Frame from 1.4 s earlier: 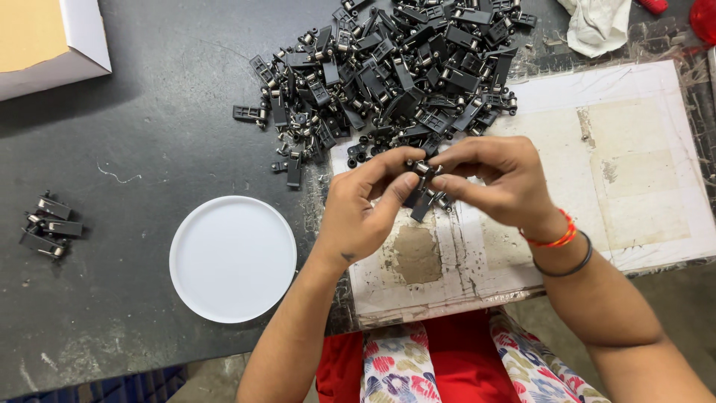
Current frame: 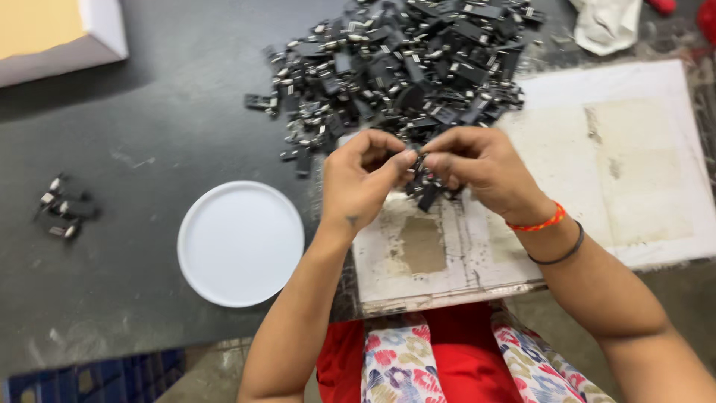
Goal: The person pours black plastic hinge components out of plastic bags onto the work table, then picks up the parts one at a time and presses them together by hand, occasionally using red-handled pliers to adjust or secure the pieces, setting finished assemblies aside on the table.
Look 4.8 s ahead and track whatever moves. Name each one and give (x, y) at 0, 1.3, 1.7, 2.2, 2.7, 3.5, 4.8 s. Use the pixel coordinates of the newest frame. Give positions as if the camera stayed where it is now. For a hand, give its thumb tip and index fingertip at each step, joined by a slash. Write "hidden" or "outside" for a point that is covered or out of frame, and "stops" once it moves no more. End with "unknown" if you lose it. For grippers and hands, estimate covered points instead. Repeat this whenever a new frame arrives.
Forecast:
round white plastic lid: (241, 243) (251, 230) (327, 225) (626, 198) (621, 169) stops
black plastic hinge: (418, 161) (482, 152) stops
black plastic hinge: hidden hidden (51, 167) (194, 101) (183, 94) stops
black plastic hinge: hidden hidden hidden hidden (288, 123) (406, 147) (408, 160)
left hand: (411, 155)/(406, 151) (81, 179)/(40, 172) (101, 159)/(53, 148) (225, 96)/(203, 78) (295, 123)/(288, 104) (398, 167)/(393, 132) (406, 167)/(407, 148)
right hand: (435, 163)/(430, 157) (296, 179)/(293, 167) (396, 176)/(390, 159) (603, 184)/(611, 171) (632, 140)/(651, 128) (432, 166)/(419, 150) (447, 146)/(432, 145)

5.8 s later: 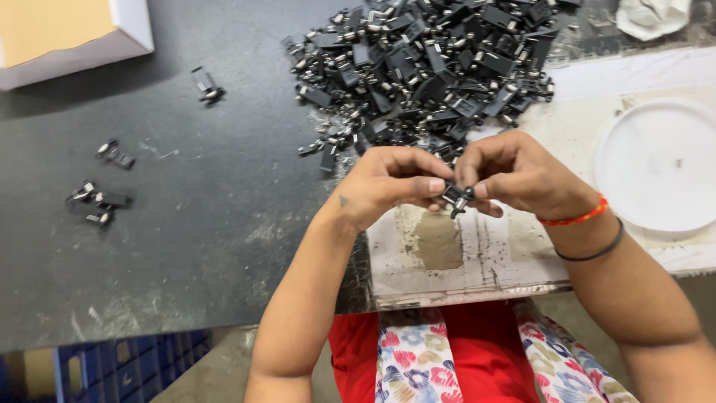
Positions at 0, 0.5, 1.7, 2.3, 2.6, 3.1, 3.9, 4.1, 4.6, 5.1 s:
black plastic hinge: (510, 146) (510, 146) (510, 146) (503, 142) (473, 167) (468, 156) (468, 165) (466, 168) (454, 166) (454, 161)
black plastic hinge: (456, 197) (440, 173) (490, 207) (497, 212) stops
left hand: (433, 180)/(443, 169) (411, 171)/(419, 157) (450, 225)/(462, 206) (386, 122)/(398, 115) (472, 176)/(475, 138) (455, 168)/(456, 151) (451, 174)/(453, 159) (454, 178)/(455, 162) (442, 169)/(441, 158) (418, 144)/(414, 136)
right hand: (477, 187)/(469, 185) (454, 170)/(458, 168) (685, 161)/(666, 153) (502, 164)/(511, 148) (488, 186)/(488, 173) (502, 170)/(490, 150) (485, 171)/(485, 167) (483, 175)/(482, 172) (465, 173)/(472, 166) (480, 157)/(491, 155)

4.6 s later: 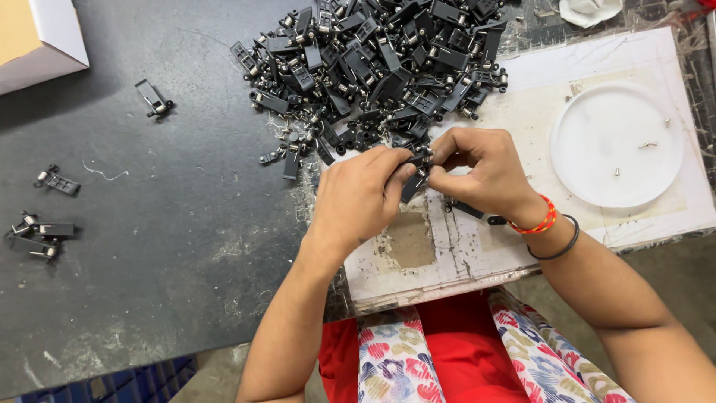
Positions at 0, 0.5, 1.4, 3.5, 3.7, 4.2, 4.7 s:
red-handled pliers: hidden hidden hidden outside outside outside (554, 74)
crumpled white cloth: (590, 11) (590, 11) (590, 11) (590, 11) (590, 11) (579, 1) (574, 22)
black plastic hinge: (418, 163) (418, 159) (418, 151) (388, 124) (380, 128) (381, 126) (369, 128)
left hand: (409, 166)/(407, 156) (383, 143)/(378, 135) (411, 152)/(410, 139) (392, 144)/(388, 132) (394, 142)/(388, 132) (394, 139)/(388, 131) (382, 140)/(377, 130)
right hand: (433, 169)/(439, 161) (446, 152)/(455, 150) (431, 160)/(438, 151) outside outside outside unknown

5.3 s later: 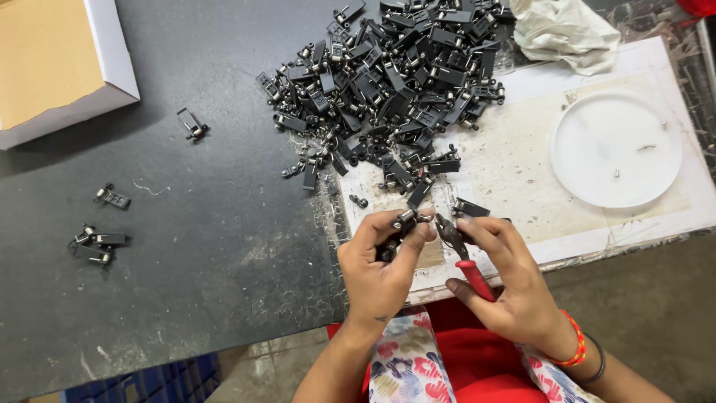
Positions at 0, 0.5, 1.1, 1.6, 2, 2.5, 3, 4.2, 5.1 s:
red-handled pliers: (468, 264) (465, 264) (470, 249) (476, 246) (484, 253) (470, 250) (475, 246) (474, 265) (466, 294)
black plastic hinge: (404, 221) (407, 219) (416, 208) (423, 207) (426, 213) (412, 211) (336, 216) (191, 148) (191, 148)
small black link with metal pin: hidden hidden hidden hidden hidden hidden (440, 209) (434, 229) (425, 279)
left hand: (423, 230)/(411, 218) (424, 230)/(415, 220) (426, 215)/(418, 212) (428, 212)/(420, 209) (438, 217)/(420, 215) (429, 211)/(411, 212) (357, 202)/(344, 196) (433, 240)/(436, 213) (412, 273)/(420, 276)
right hand: (454, 284)/(463, 222) (463, 274)/(455, 225) (474, 268)/(470, 215) (481, 261)/(475, 211) (487, 271)/(475, 219) (468, 272)/(459, 219) (477, 263)/(470, 213) (474, 280)/(465, 230) (458, 303)/(456, 266)

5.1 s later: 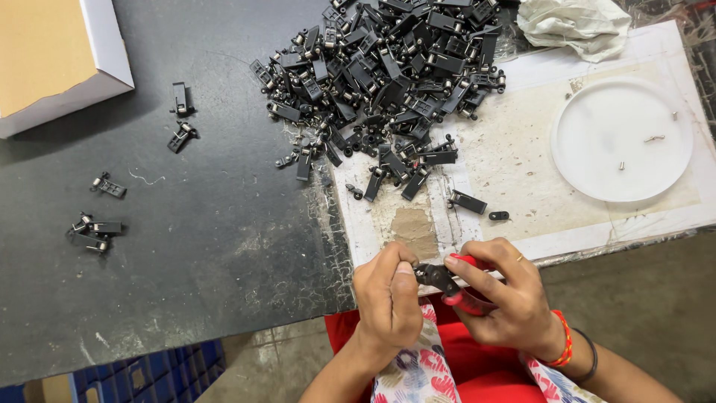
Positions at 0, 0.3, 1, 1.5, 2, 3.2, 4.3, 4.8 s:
red-handled pliers: (459, 287) (468, 296) (468, 288) (460, 285) (437, 295) (449, 285) (472, 290) (480, 281)
small black link with metal pin: (417, 271) (420, 268) (428, 262) (423, 266) hidden (404, 243) (428, 254) (439, 244)
left hand: (403, 265)/(412, 268) (384, 255)/(391, 269) (427, 268)/(428, 255) (407, 248)/(416, 280) (377, 245)/(395, 266) (393, 235)/(401, 252) (421, 259)/(422, 249) (427, 258)/(430, 230)
right hand: (452, 295)/(449, 258) (456, 308)/(450, 260) (465, 294)/(461, 252) (455, 293)/(452, 254) (444, 315)/(423, 261) (456, 327)/(431, 264) (473, 306)/(459, 256) (474, 298)/(470, 245)

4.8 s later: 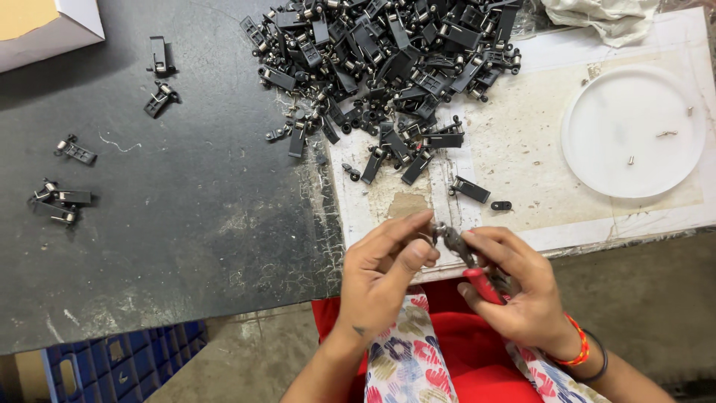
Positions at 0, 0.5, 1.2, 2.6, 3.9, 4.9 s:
red-handled pliers: (474, 271) (469, 281) (467, 273) (462, 279) (456, 270) (469, 273)
small black link with metal pin: (435, 232) (428, 253) (416, 242) (413, 241) (408, 234) (421, 236)
left hand: (423, 245)/(428, 217) (425, 252)/(428, 248) (427, 255)/(406, 232) (417, 246)/(404, 256) (402, 240)/(397, 255) (408, 229)/(418, 246)
right hand: (466, 287)/(467, 234) (468, 286)/(465, 245) (471, 286)/(460, 239) (464, 298)/(450, 246) (464, 286)/(453, 238) (466, 307)/(447, 246)

